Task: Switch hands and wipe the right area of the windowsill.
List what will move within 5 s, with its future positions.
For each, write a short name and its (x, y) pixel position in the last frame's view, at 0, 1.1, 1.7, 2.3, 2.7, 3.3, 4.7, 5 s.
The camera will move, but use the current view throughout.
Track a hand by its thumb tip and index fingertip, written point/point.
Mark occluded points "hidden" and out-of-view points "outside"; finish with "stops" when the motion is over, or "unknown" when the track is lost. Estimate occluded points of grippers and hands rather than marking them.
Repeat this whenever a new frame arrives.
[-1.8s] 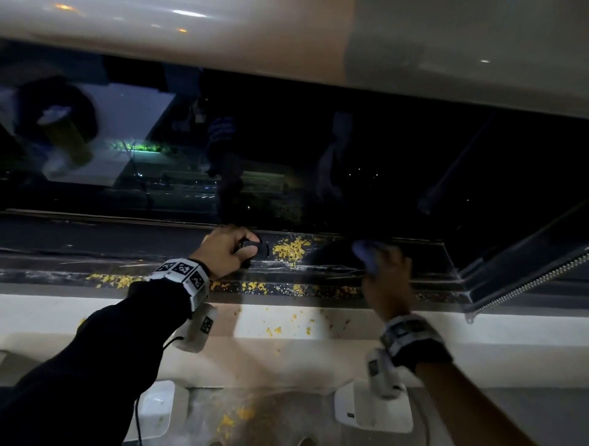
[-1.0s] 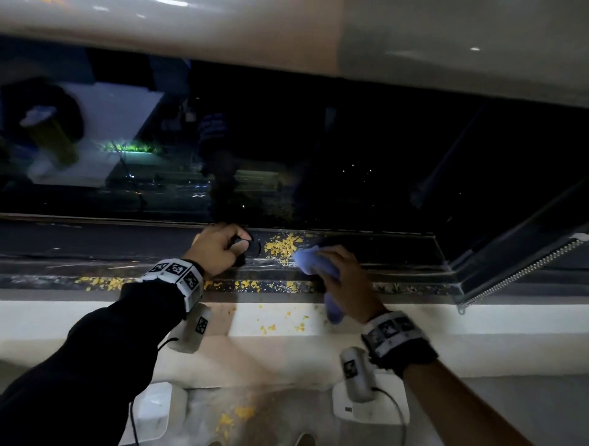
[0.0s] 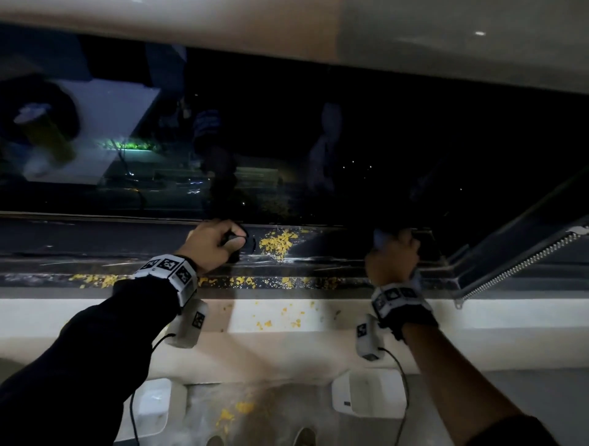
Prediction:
blue cleaning cloth: (383, 242) (397, 239) (390, 243) (392, 240) (324, 219) (284, 229) (268, 255) (281, 229)
right hand: (377, 255)/(378, 238) (389, 253)/(394, 240) (390, 261)/(392, 246) (393, 255)/(392, 246) (333, 236)/(322, 219) (297, 233)/(274, 224) (282, 269)/(257, 254) (288, 236)/(270, 221)

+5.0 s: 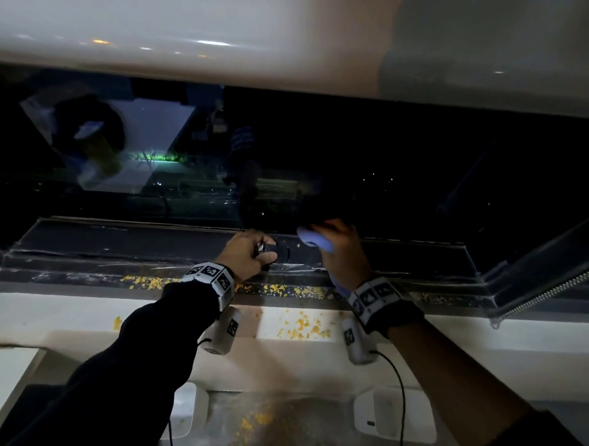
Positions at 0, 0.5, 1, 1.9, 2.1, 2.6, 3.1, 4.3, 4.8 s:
blue cleaning cloth: (317, 240) (360, 243) (367, 249) (304, 261) (400, 254) (314, 272) (328, 262) (337, 256) (371, 263)
right hand: (323, 247)/(306, 232) (368, 256)/(348, 241) (370, 250)/(361, 246) (305, 277)/(292, 259) (406, 257)/(395, 255) (317, 270)/(310, 267) (336, 279)/(320, 267) (339, 279)/(336, 259) (378, 284)/(374, 269)

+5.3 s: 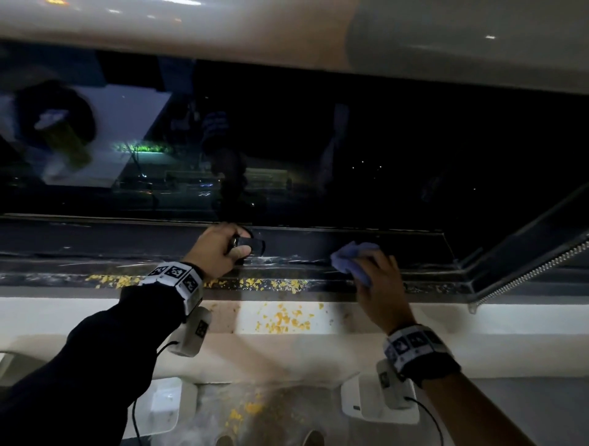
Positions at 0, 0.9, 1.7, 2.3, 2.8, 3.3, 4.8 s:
blue cleaning cloth: (352, 260) (418, 249) (310, 253) (277, 250) (253, 238) (239, 233) (226, 266)
left hand: (246, 248)/(248, 238) (246, 248)/(247, 238) (246, 249)/(247, 240) (247, 249)/(248, 241) (231, 255)/(228, 237) (232, 256)/(222, 246) (221, 238)/(214, 239)
right hand: (359, 280)/(344, 259) (412, 265)/(414, 250) (316, 271)/(308, 257) (277, 275)/(268, 249) (268, 244)/(244, 236) (246, 234)/(236, 228) (247, 285)/(227, 267)

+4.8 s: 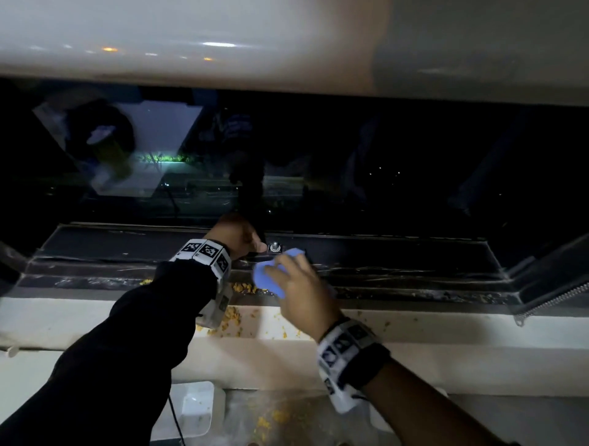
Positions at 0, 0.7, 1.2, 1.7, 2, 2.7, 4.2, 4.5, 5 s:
blue cleaning cloth: (272, 273) (335, 271) (323, 265) (375, 250) (364, 263) (435, 263) (368, 264) (486, 307) (446, 299)
left hand: (267, 246)/(259, 247) (266, 249)/(257, 249) (264, 250)/(255, 249) (286, 256)/(290, 242) stops
right hand: (293, 291)/(272, 274) (337, 287)/(322, 274) (329, 287)/(318, 262) (374, 264)/(372, 251) (357, 258)/(356, 254) (435, 257)/(425, 255) (370, 279)/(363, 265) (493, 297)/(498, 291) (429, 316)/(440, 301)

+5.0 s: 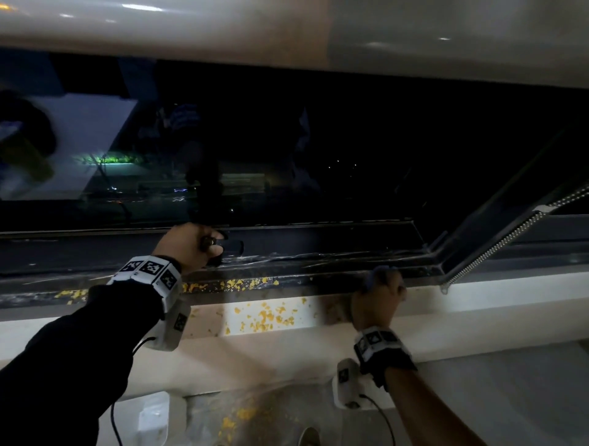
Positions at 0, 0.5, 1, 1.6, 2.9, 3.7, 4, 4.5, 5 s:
blue cleaning cloth: (378, 277) (407, 285) (319, 297) (323, 282) (362, 277) (334, 281) (298, 296) (412, 285) (398, 275)
left hand: (220, 246)/(221, 236) (218, 246)/(219, 236) (220, 246)/(221, 236) (219, 246)/(221, 236) (219, 246)/(221, 237) (217, 246)/(221, 238) (220, 247)/(223, 238) (237, 248)/(236, 236) (273, 256)/(269, 244)
right hand: (364, 294)/(373, 280) (407, 278)/(409, 275) (323, 290)/(315, 283) (316, 298)/(308, 283) (363, 287)/(359, 282) (331, 289)/(332, 276) (298, 287)/(295, 281) (419, 284)/(414, 277) (391, 284)/(390, 278)

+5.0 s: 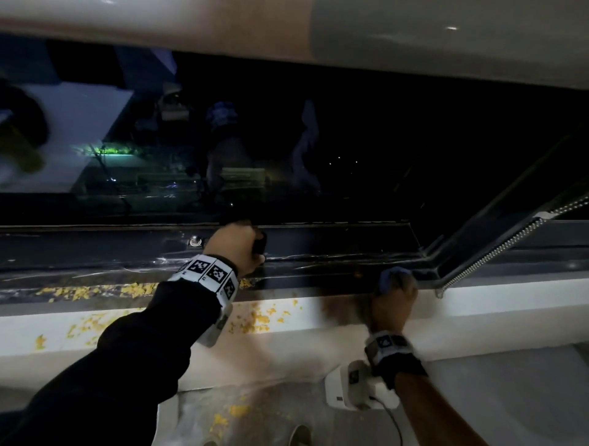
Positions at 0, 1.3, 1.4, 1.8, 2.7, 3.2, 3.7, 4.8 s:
blue cleaning cloth: (393, 280) (385, 278) (396, 285) (322, 290) (326, 284) (301, 292) (238, 302) (199, 307)
left hand: (263, 257)/(261, 245) (249, 263)/(247, 241) (247, 263)/(245, 239) (244, 260)/(245, 236) (244, 259)/(248, 235) (191, 249)/(194, 239) (184, 252)/(194, 237) (185, 253)/(193, 236)
right hand: (385, 289)/(385, 281) (386, 301)/(378, 282) (374, 299)/(372, 286) (299, 307)/(298, 304) (307, 304)/(307, 295) (300, 305)/(298, 278) (239, 296)/(232, 284) (206, 321)/(186, 304)

